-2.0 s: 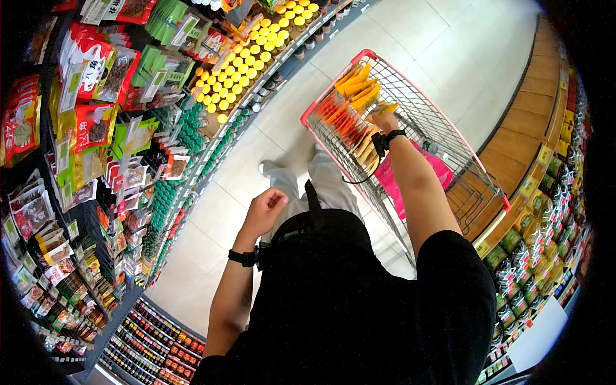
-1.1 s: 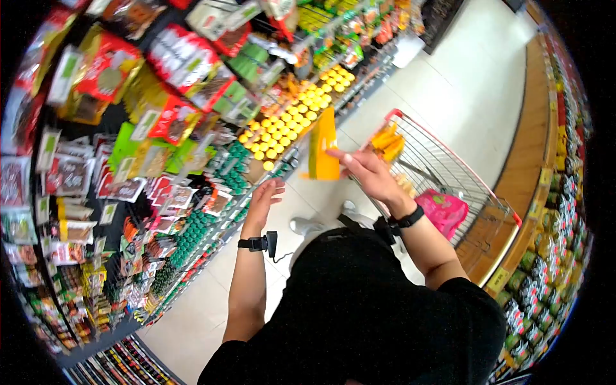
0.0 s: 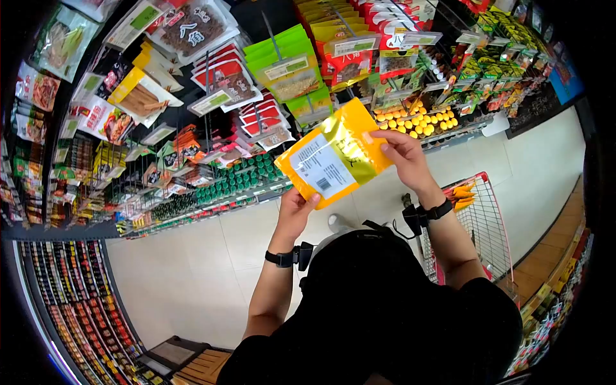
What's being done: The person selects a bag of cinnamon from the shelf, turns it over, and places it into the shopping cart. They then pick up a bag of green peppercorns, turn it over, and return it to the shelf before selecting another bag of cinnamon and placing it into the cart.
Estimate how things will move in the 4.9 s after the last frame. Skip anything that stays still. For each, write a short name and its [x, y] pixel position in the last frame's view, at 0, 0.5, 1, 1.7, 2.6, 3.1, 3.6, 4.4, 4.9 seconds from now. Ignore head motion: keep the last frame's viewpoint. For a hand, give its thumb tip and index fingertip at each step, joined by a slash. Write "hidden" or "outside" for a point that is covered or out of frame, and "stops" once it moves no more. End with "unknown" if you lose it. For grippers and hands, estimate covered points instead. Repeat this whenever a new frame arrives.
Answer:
yellow cinnamon bag: [334, 154] [351, 161] [347, 125] [282, 58] [246, 27] outside outside outside outside
left hand: [317, 195]/[318, 183] [319, 190]/[326, 176] [342, 172]/[327, 149] [301, 80]/[246, 67] [263, 40]/[213, 37] [257, 7]/outside outside outside [254, 5]/outside
right hand: [382, 145]/[372, 136] [376, 172]/[358, 154] [363, 144]/[354, 128] [384, 130]/[363, 119] [389, 114]/[373, 109] [386, 119]/[371, 114] [384, 123]/[371, 115] [357, 166]/[347, 149] [328, 183]/[320, 166]

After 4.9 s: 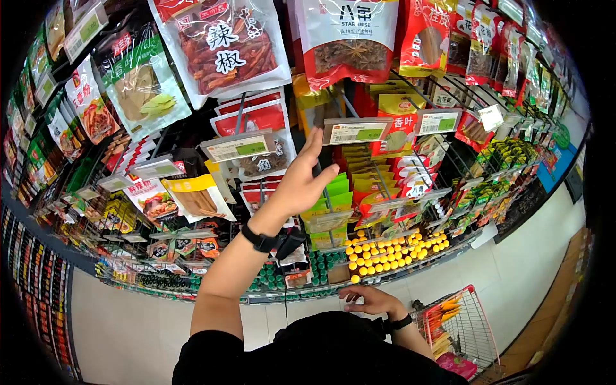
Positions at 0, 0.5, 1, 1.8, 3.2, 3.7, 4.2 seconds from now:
yellow cinnamon bag: hidden hidden hidden [467, 320] [457, 318] [473, 306] [470, 275]
left hand: [335, 169]/[321, 133] [333, 302]/[347, 294] [365, 337]/[372, 332] [463, 336]/[471, 328] [444, 330]/[447, 315] [434, 322]/[439, 311] [421, 274]/[432, 291]
right hand: [346, 309]/[340, 294] [335, 328]/[335, 312] [350, 328]/[346, 314] [450, 315]/[449, 314] [445, 319]/[446, 325] [466, 308]/[466, 307] [479, 292]/[472, 293]

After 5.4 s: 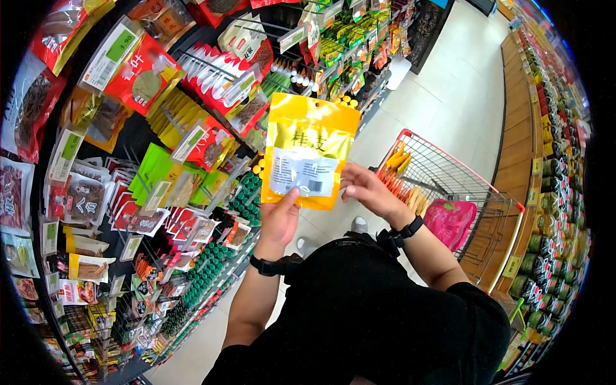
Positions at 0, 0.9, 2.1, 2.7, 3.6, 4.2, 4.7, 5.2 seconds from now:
yellow cinnamon bag: [308, 151] [330, 163] [320, 170] [317, 169] [343, 174] [252, 205] [179, 204] [121, 165]
left hand: [295, 191]/[283, 168] [323, 203]/[323, 194] [328, 212]/[324, 195] [321, 200]/[312, 178] [325, 201]/[312, 178] [268, 231]/[262, 217] [222, 270]/[222, 254] [200, 268]/[204, 262]
right hand: [345, 189]/[334, 168] [346, 188]/[340, 175] [342, 191]/[335, 178] [338, 181]/[345, 159] [351, 210]/[343, 195] [287, 217]/[278, 195] [202, 221]/[200, 191] [139, 187]/[136, 156]

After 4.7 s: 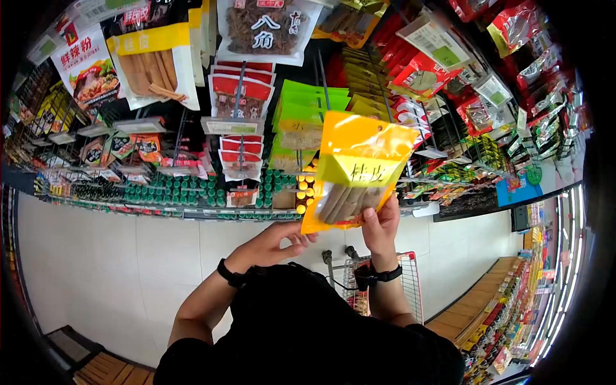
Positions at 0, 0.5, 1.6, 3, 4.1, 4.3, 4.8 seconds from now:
yellow cinnamon bag: [356, 173] [383, 97] [388, 97] [350, 21] stops
left hand: [305, 249]/[315, 235] [266, 221]/[271, 218] [255, 208]/[261, 208] [248, 242]/[252, 231] [363, 286]/[367, 278] [376, 297]/[380, 291] [387, 296]/[388, 291]
right hand: [367, 209]/[373, 184] [389, 138]/[398, 113] [392, 132]/[401, 110] [356, 61]/[367, 45] [385, 280]/[385, 269] [392, 279]/[394, 268] [386, 272]/[394, 270]

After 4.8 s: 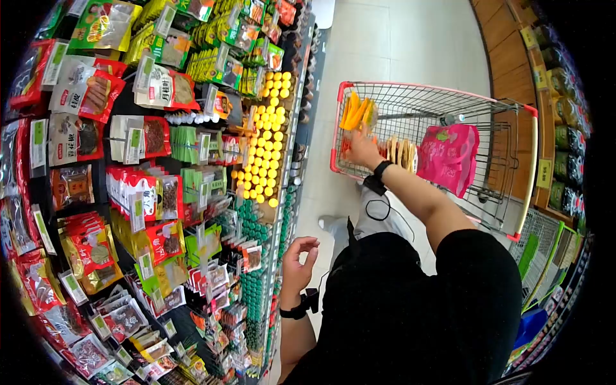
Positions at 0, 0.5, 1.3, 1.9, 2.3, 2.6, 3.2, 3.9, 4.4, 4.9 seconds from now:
yellow cinnamon bag: [368, 116] [362, 114] [243, 238] [236, 281] [219, 294] [230, 304] [216, 323] [176, 307] [152, 301] [129, 301]
left hand: [316, 249]/[314, 240] [338, 241]/[334, 233] [241, 250]/[243, 233] [244, 293]/[245, 283] [233, 307]/[229, 306] [261, 320]/[245, 317] [235, 322]/[226, 316] [193, 317]/[190, 313] [168, 314]/[166, 307] [139, 320]/[136, 314]
right hand: [347, 150]/[351, 133] [349, 132]/[356, 130] [287, 233]/[283, 238] [258, 275]/[259, 277] [240, 291]/[233, 280] [243, 310]/[237, 298] [223, 325]/[217, 318] [183, 315]/[178, 305] [150, 305]/[144, 296] [125, 308]/[118, 301]

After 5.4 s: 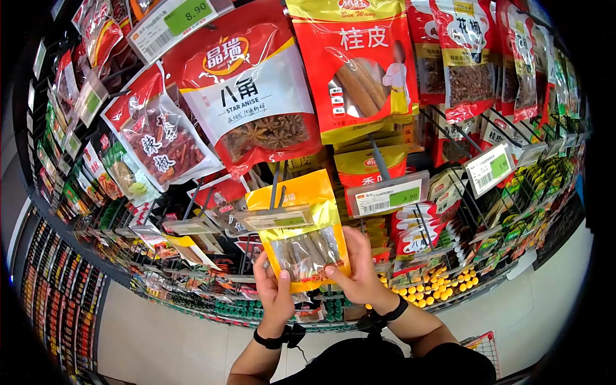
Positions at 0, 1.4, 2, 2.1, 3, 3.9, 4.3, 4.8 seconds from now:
yellow cinnamon bag: [300, 231] [297, 180] stops
left hand: [285, 271]/[268, 250] [283, 325]/[276, 315] [278, 370]/[273, 367] [282, 374]/[276, 371] [267, 364]/[260, 362] outside [467, 367]/[456, 372] [474, 366]/[464, 371]
right hand: [328, 268]/[341, 229] [291, 267]/[302, 228] [312, 364]/[317, 352] [310, 371]/[318, 359] [277, 372]/[279, 349] [452, 370]/[450, 371] outside outside

